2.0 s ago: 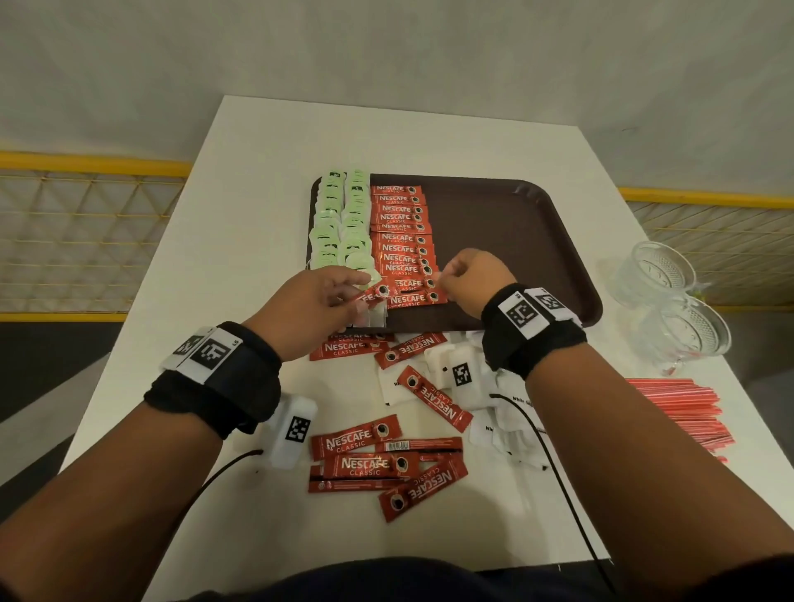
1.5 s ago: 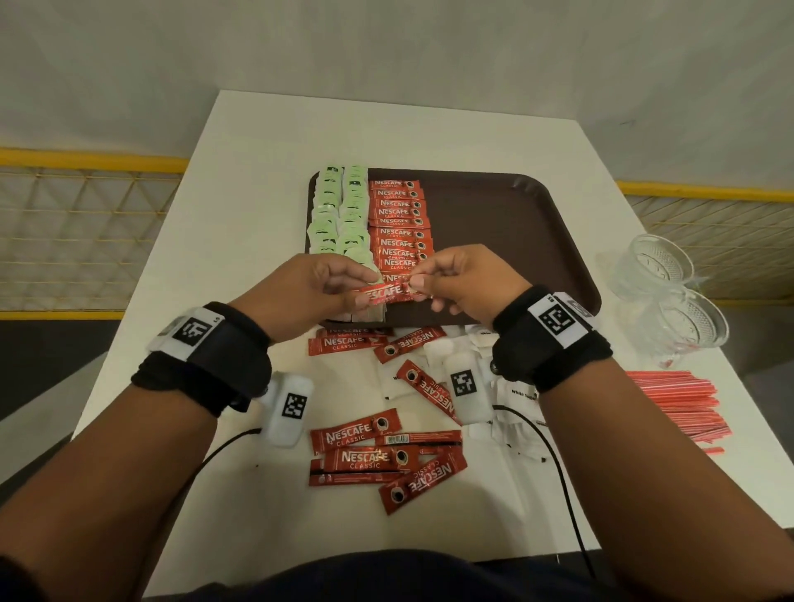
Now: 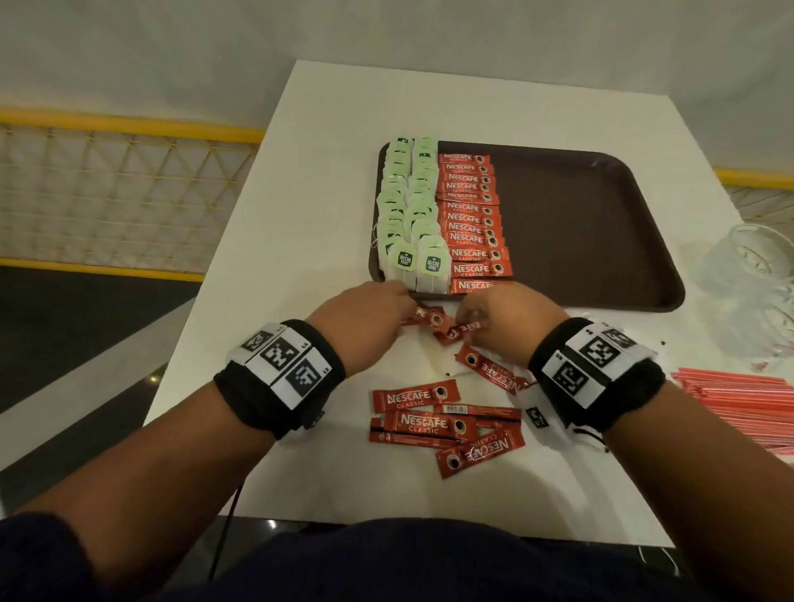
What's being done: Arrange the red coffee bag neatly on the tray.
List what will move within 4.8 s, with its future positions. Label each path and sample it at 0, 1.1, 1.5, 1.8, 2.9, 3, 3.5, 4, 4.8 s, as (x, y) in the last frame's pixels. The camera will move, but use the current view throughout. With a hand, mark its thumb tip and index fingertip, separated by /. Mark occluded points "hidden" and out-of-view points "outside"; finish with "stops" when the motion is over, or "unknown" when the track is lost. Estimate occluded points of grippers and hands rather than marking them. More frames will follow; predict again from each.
red Nescafe sachet: (457, 331) (481, 295) (485, 259) (482, 264) (467, 150) (465, 153) (466, 144) hidden hidden
red Nescafe sachet: (424, 318) (401, 266) (424, 253) (423, 245) (397, 141) (397, 143) (431, 149) (472, 145) (464, 155)
left hand: (402, 326)/(416, 312) (396, 296)/(390, 285) (452, 268)/(448, 275) (451, 261)/(448, 266) (402, 133)/(412, 144) (402, 135)/(411, 146) (428, 144)/(420, 156) (403, 130)/(414, 144) (421, 140)/(421, 144)
right hand: (464, 333)/(453, 321) (474, 286)/(484, 278) (490, 253)/(494, 243) (513, 258)/(506, 259) (491, 148)/(487, 156) (485, 150)/(486, 159) (471, 120)/(471, 135) (498, 148)/(498, 150) (472, 131)/(479, 152)

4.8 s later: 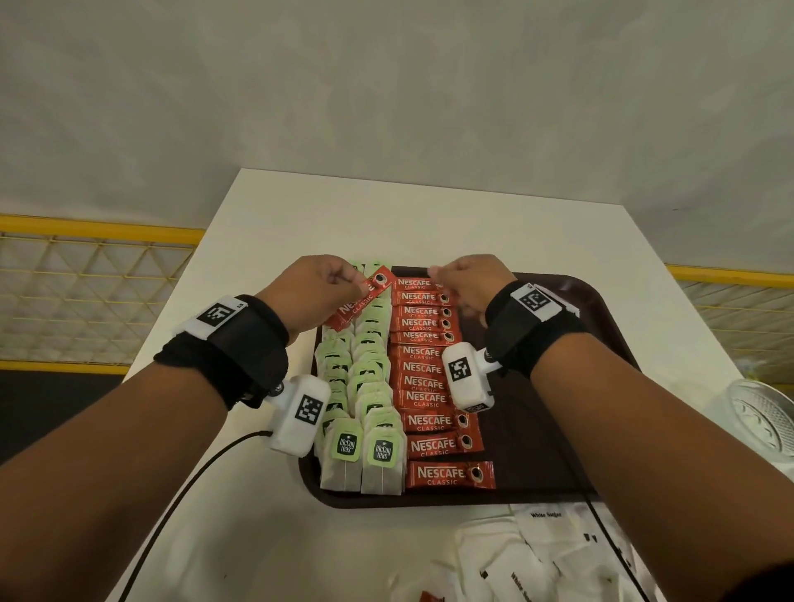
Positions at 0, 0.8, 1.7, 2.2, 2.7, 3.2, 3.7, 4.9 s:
red Nescafe sachet: (360, 298) (424, 313) hidden hidden hidden hidden hidden hidden
red Nescafe sachet: (431, 597) (431, 597) (444, 601) (445, 586) (440, 590) (440, 578) (468, 502) (429, 325)
red Nescafe sachet: outside outside outside outside outside outside (402, 494) (357, 321)
red Nescafe sachet: outside outside outside outside outside outside (396, 470) (350, 306)
red Nescafe sachet: outside outside outside hidden hidden hidden (389, 487) (339, 308)
left hand: (368, 286)/(367, 290) (358, 279)/(354, 277) outside outside outside outside (404, 519)/(404, 527) (374, 337)/(367, 347)
right hand: (428, 267)/(437, 286) (450, 313)/(450, 319) outside outside outside outside (480, 563)/(473, 541) (466, 334)/(459, 335)

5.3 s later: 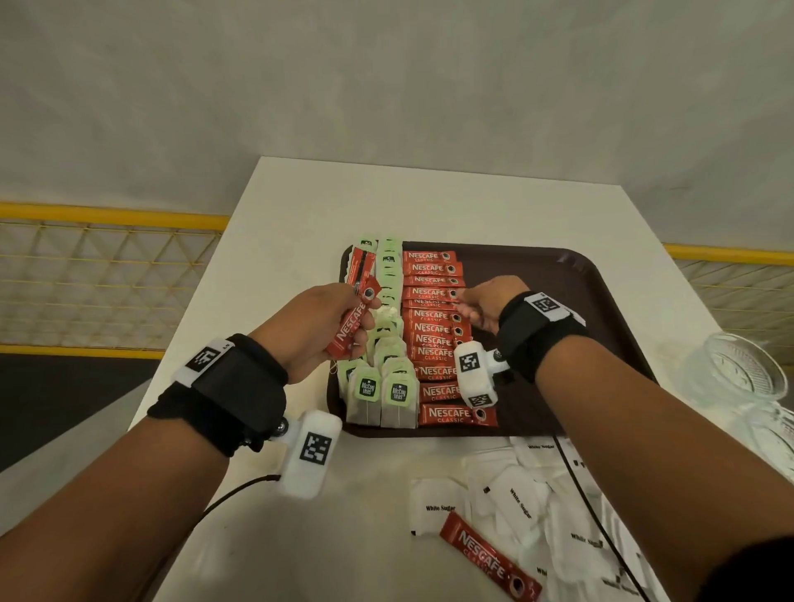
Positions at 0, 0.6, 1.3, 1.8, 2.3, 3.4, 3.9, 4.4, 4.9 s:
red Nescafe sachet: (354, 317) (418, 293) (434, 307) hidden hidden (433, 311) stops
red Nescafe sachet: (363, 268) (383, 262) (369, 281) (414, 296) (413, 308) (434, 320) stops
red Nescafe sachet: (355, 266) (367, 276) (361, 289) (381, 296) (359, 293) (364, 326) (401, 337) (440, 325) (439, 339)
left hand: (357, 304)/(382, 305) (383, 278)/(387, 302) (361, 296)/(381, 309) (400, 306)/(398, 304) (382, 313)/(382, 304) (371, 327)/(383, 329) (399, 344)/(396, 327) (378, 334)/(377, 326) (379, 370)/(382, 371)
right hand: (459, 292)/(460, 302) (447, 286)/(444, 286) (460, 303)/(467, 311) (424, 260)/(422, 286) (440, 302)/(442, 285) (458, 312)/(471, 324) (424, 324)/(426, 319) (474, 327)/(473, 324) (467, 336)/(475, 338)

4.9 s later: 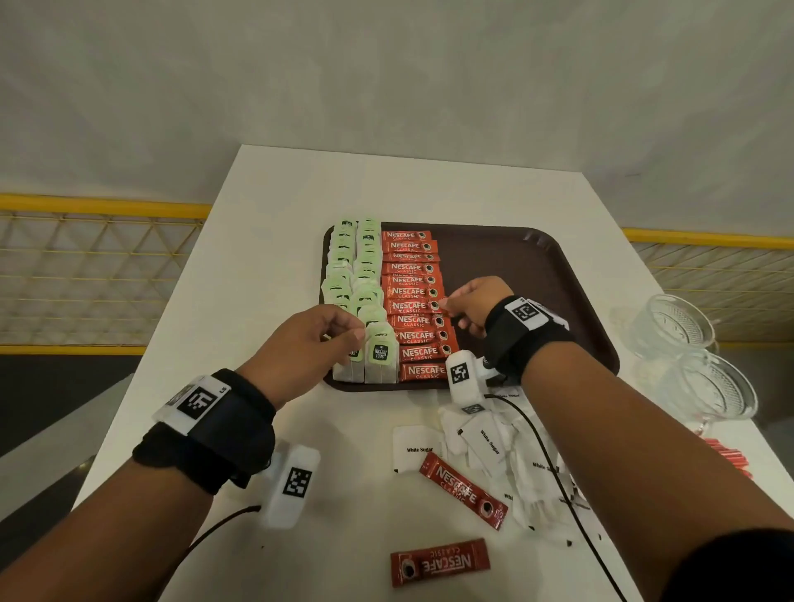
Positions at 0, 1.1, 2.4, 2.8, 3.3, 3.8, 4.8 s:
red Nescafe sachet: (416, 305) (425, 334) hidden hidden hidden hidden hidden
red Nescafe sachet: (463, 489) (451, 476) (417, 361) (422, 324) (421, 321) hidden hidden
red Nescafe sachet: (440, 562) (440, 562) (366, 340) (337, 315) (357, 327) (405, 331) (427, 327)
left hand: (361, 328)/(364, 329) (442, 562)/(437, 533) (396, 355)/(393, 366) (348, 317)/(359, 338) (331, 332)/(359, 342) (382, 335)/(389, 327) (358, 334)/(364, 333)
right hand: (441, 302)/(449, 305) (454, 492)/(466, 468) (446, 361)/(443, 364) (444, 324)/(448, 332) (437, 316)/(455, 325) (407, 321)/(411, 322) (458, 322)/(459, 326)

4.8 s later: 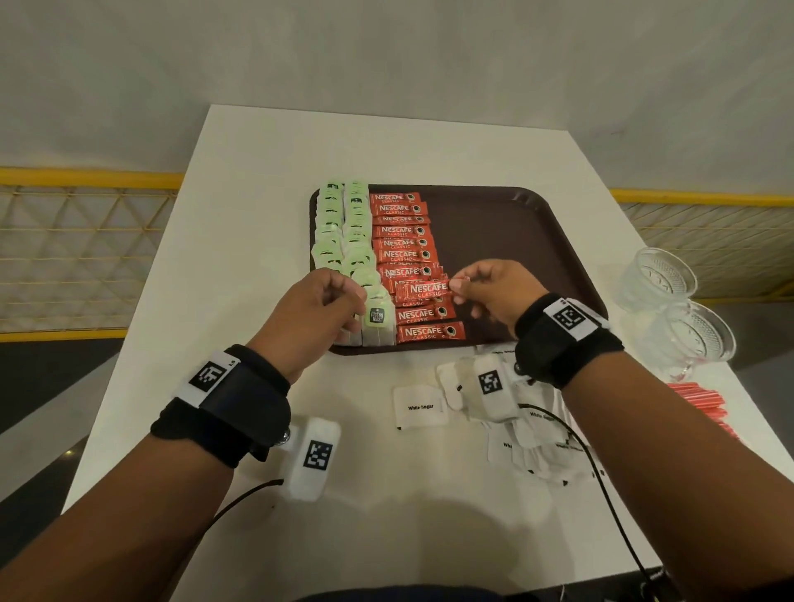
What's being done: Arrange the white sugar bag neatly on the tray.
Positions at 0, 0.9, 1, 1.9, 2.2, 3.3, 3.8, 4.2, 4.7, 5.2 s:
bunch of white sugar packets: hidden hidden hidden (547, 411) (554, 411) (498, 326) (486, 300) (447, 277) (436, 260) (376, 179)
white sugar packet: hidden hidden hidden hidden hidden (560, 377) (526, 357) (491, 325) (490, 280) (466, 195)
left hand: (354, 296)/(360, 295) (415, 343)/(413, 347) (441, 365)/(434, 368) (548, 435)/(535, 391) (547, 435)/(535, 405) (503, 334)/(509, 323) (511, 298)/(517, 294) (461, 276)/(461, 267) (461, 279)/(457, 252) (395, 186)/(388, 169)
right hand: (453, 281)/(454, 286) (506, 302)/(521, 308) (530, 335)/(541, 339) (581, 439)/(555, 375) (574, 438)/(559, 390) (539, 345)/(544, 323) (497, 319)/(505, 302) (500, 321)/(506, 301) (489, 277)/(495, 270) (471, 193)/(480, 187)

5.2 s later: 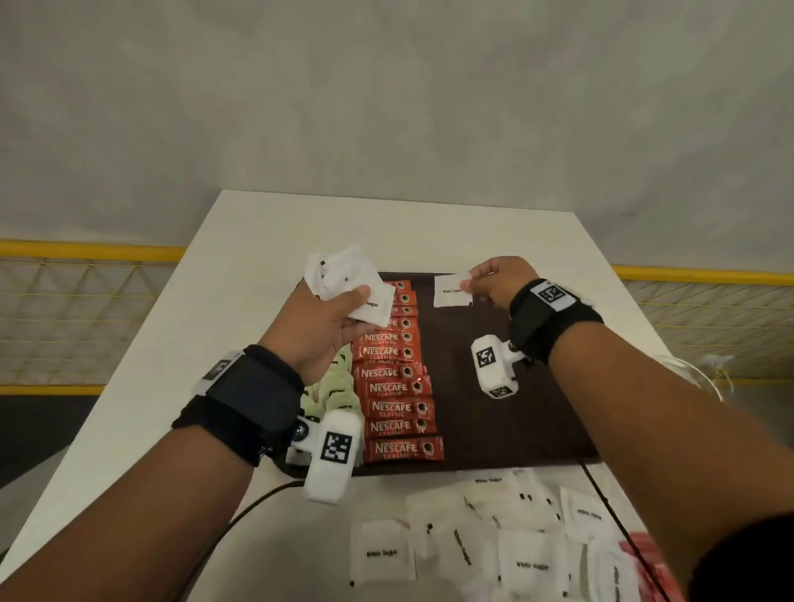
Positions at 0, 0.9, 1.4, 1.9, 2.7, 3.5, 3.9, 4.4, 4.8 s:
bunch of white sugar packets: (349, 282) (356, 299) (363, 281) (357, 264) (359, 270) (361, 270) (363, 278) (370, 281) (370, 271)
white sugar packet: (452, 290) (428, 286) (426, 281) (422, 273) (422, 273) (422, 273) (422, 273) (422, 273) hidden
white sugar packet: (373, 304) (379, 309) (394, 293) (436, 263) (431, 292) (426, 284) (426, 284) (426, 284) hidden
white sugar packet: hidden hidden hidden (372, 274) (375, 279) (440, 279) (434, 302) stops
white sugar packet: hidden hidden hidden hidden hidden (376, 281) (377, 289) (384, 287) (408, 279)
left hand: (366, 291)/(364, 270) (371, 303)/(368, 282) (377, 278)/(382, 269) (364, 259)/(358, 249) (365, 267)/(362, 257) (370, 268)/(369, 261) (371, 275)/(364, 264) (374, 278)/(375, 268) (384, 268)/(387, 260)
right hand: (459, 286)/(469, 281) (437, 276)/(454, 282) (393, 305)/(404, 300) (446, 271)/(455, 266) (438, 291)/(448, 296) (446, 280)/(448, 277) (434, 297)/(441, 294) (422, 267)/(438, 279) (410, 285)/(416, 278)

